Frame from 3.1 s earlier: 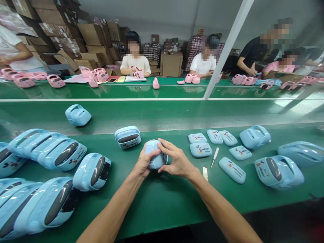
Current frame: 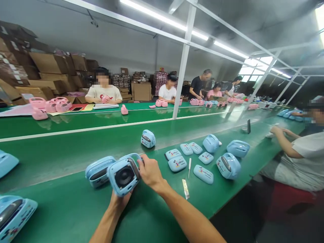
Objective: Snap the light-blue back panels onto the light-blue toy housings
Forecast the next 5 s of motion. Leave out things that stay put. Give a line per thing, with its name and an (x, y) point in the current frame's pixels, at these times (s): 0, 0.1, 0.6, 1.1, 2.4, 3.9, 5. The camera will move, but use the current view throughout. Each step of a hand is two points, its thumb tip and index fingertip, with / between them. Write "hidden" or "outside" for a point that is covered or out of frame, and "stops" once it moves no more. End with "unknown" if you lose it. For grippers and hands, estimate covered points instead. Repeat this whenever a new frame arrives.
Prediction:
light-blue toy housing with handle: (125, 175) (133, 171) (135, 173) (134, 173) (135, 180) (137, 182) (142, 187)
light-blue Mickey back panel: (177, 163) (177, 163) (177, 163) (179, 154) (141, 177) (142, 180) (140, 186)
left hand: (124, 170)/(129, 164) (121, 171)/(129, 165) (122, 171)/(127, 163) (124, 172)/(127, 164) (135, 177)/(135, 170) (138, 177)/(138, 170) (133, 195)/(137, 170)
right hand: (140, 160)/(138, 161) (143, 163)/(142, 164) (182, 172)/(174, 158) (182, 155)/(180, 155) (136, 203)/(139, 167) (141, 206)/(138, 169) (144, 183)/(146, 173)

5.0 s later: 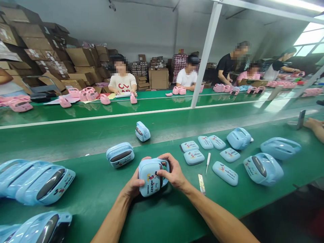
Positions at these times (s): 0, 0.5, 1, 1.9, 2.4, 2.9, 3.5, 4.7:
light-blue toy housing with handle: (153, 176) (156, 172) (157, 169) (149, 171) (149, 171) (152, 161) (153, 165) (152, 132)
light-blue Mickey back panel: (150, 178) (152, 172) (153, 168) (158, 172) (157, 173) (150, 165) (153, 171) (150, 136)
left hand: (145, 181)/(150, 157) (142, 169)/(154, 163) (148, 162)/(156, 159) (158, 167)/(150, 156) (156, 165)/(148, 156) (151, 171)/(142, 154) (154, 177)/(151, 160) (147, 168)/(147, 165)
right hand: (156, 172)/(159, 161) (161, 164)/(161, 159) (162, 159)/(161, 155) (155, 193)/(153, 157) (152, 197)/(151, 157) (157, 169)/(158, 151) (158, 174)/(156, 158) (52, 190)/(18, 185)

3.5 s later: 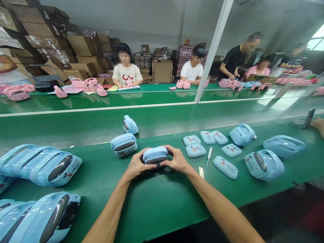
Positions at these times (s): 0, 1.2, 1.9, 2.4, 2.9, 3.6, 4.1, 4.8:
light-blue toy housing with handle: (155, 156) (153, 125) stops
light-blue toy housing with handle: (38, 163) (38, 163) (35, 176) (60, 125) (151, 151) (147, 150) (147, 151) (149, 154)
light-blue Mickey back panel: (156, 161) (151, 128) stops
light-blue Mickey back panel: (195, 151) (195, 151) (195, 151) (195, 151) (195, 151) (190, 148) (190, 139) (168, 148)
left hand: (156, 167)/(154, 151) (148, 159)/(149, 156) unknown
right hand: (159, 165)/(158, 150) (60, 174)/(28, 168) (38, 166)/(22, 169) (69, 113)/(63, 109) unknown

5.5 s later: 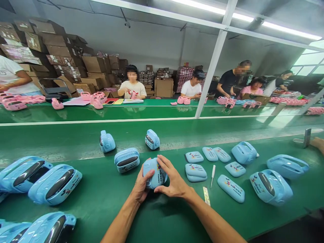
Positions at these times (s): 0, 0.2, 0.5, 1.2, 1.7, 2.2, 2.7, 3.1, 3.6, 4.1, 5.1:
light-blue toy housing with handle: (152, 173) (154, 174) (153, 174) (153, 176) (154, 173) (155, 175) (155, 175) (154, 176) (152, 168) (157, 170) (163, 174)
light-blue Mickey back panel: (160, 173) (161, 175) (157, 175) (150, 177) (152, 175) (161, 178) (161, 178) (160, 179) (151, 170) (156, 175) (165, 180)
left hand: (155, 169)/(151, 159) (154, 169)/(152, 160) (153, 168)/(154, 164) (144, 174)/(148, 159) (149, 172)/(149, 159) (161, 172)/(153, 161) (161, 171)/(154, 161) (159, 170)/(152, 162) (151, 166)/(145, 161) (159, 175)/(154, 163) (170, 187)/(162, 168)
right hand: (152, 193)/(155, 159) (154, 196)/(155, 161) (155, 196)/(157, 158) (163, 188)/(161, 167) (159, 194)/(158, 165) (157, 198)/(157, 164) (159, 198)/(157, 165) (155, 202)/(154, 163) (161, 171)/(163, 155) (161, 182)/(161, 163) (175, 161)/(167, 168)

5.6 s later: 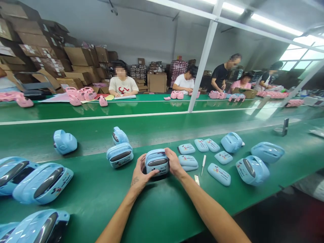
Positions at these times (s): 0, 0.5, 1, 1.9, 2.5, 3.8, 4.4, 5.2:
light-blue toy housing with handle: (157, 162) (163, 131) (160, 132) (146, 160) (153, 163) (156, 165) (145, 159) (160, 150)
light-blue Mickey back panel: (157, 167) (160, 133) (159, 135) (149, 164) (153, 169) (162, 168) (146, 161) (159, 152)
left hand: (156, 169)/(147, 156) (148, 166)/(147, 164) (148, 170)/(149, 166) (147, 164)/(143, 156) (153, 172)/(148, 158) (163, 177)/(154, 157) (138, 155)/(141, 152) (153, 152)/(156, 148)
right hand: (166, 148)/(161, 154) (162, 127)/(163, 125) (161, 131)/(165, 125) (157, 166)/(152, 151) (156, 177)/(156, 152) (167, 157)/(165, 158) (206, 162)/(198, 162) (172, 148)/(166, 144)

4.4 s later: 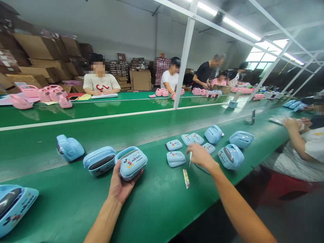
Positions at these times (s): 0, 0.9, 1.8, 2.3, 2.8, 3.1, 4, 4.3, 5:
light-blue toy housing with handle: (131, 163) (147, 151) (141, 156) (142, 157) (138, 157) (138, 162) (131, 172) (131, 172) (134, 173)
light-blue Mickey back panel: (133, 164) (146, 153) (139, 153) (141, 155) (140, 154) (140, 160) (141, 169) stops
small white screwdriver: (190, 157) hidden (151, 162) (168, 155) (179, 150) (185, 147) (193, 151) stops
left hand: (123, 160)/(126, 156) (139, 154)/(142, 150) (132, 149)/(138, 146) (134, 150)/(139, 148) (131, 150)/(133, 147) (134, 154)/(134, 151) (133, 163)/(130, 157) (134, 165)/(131, 158) (135, 165)/(135, 160)
right hand: (193, 156)/(186, 157) (159, 147)/(153, 144) (150, 166)/(146, 170) unknown

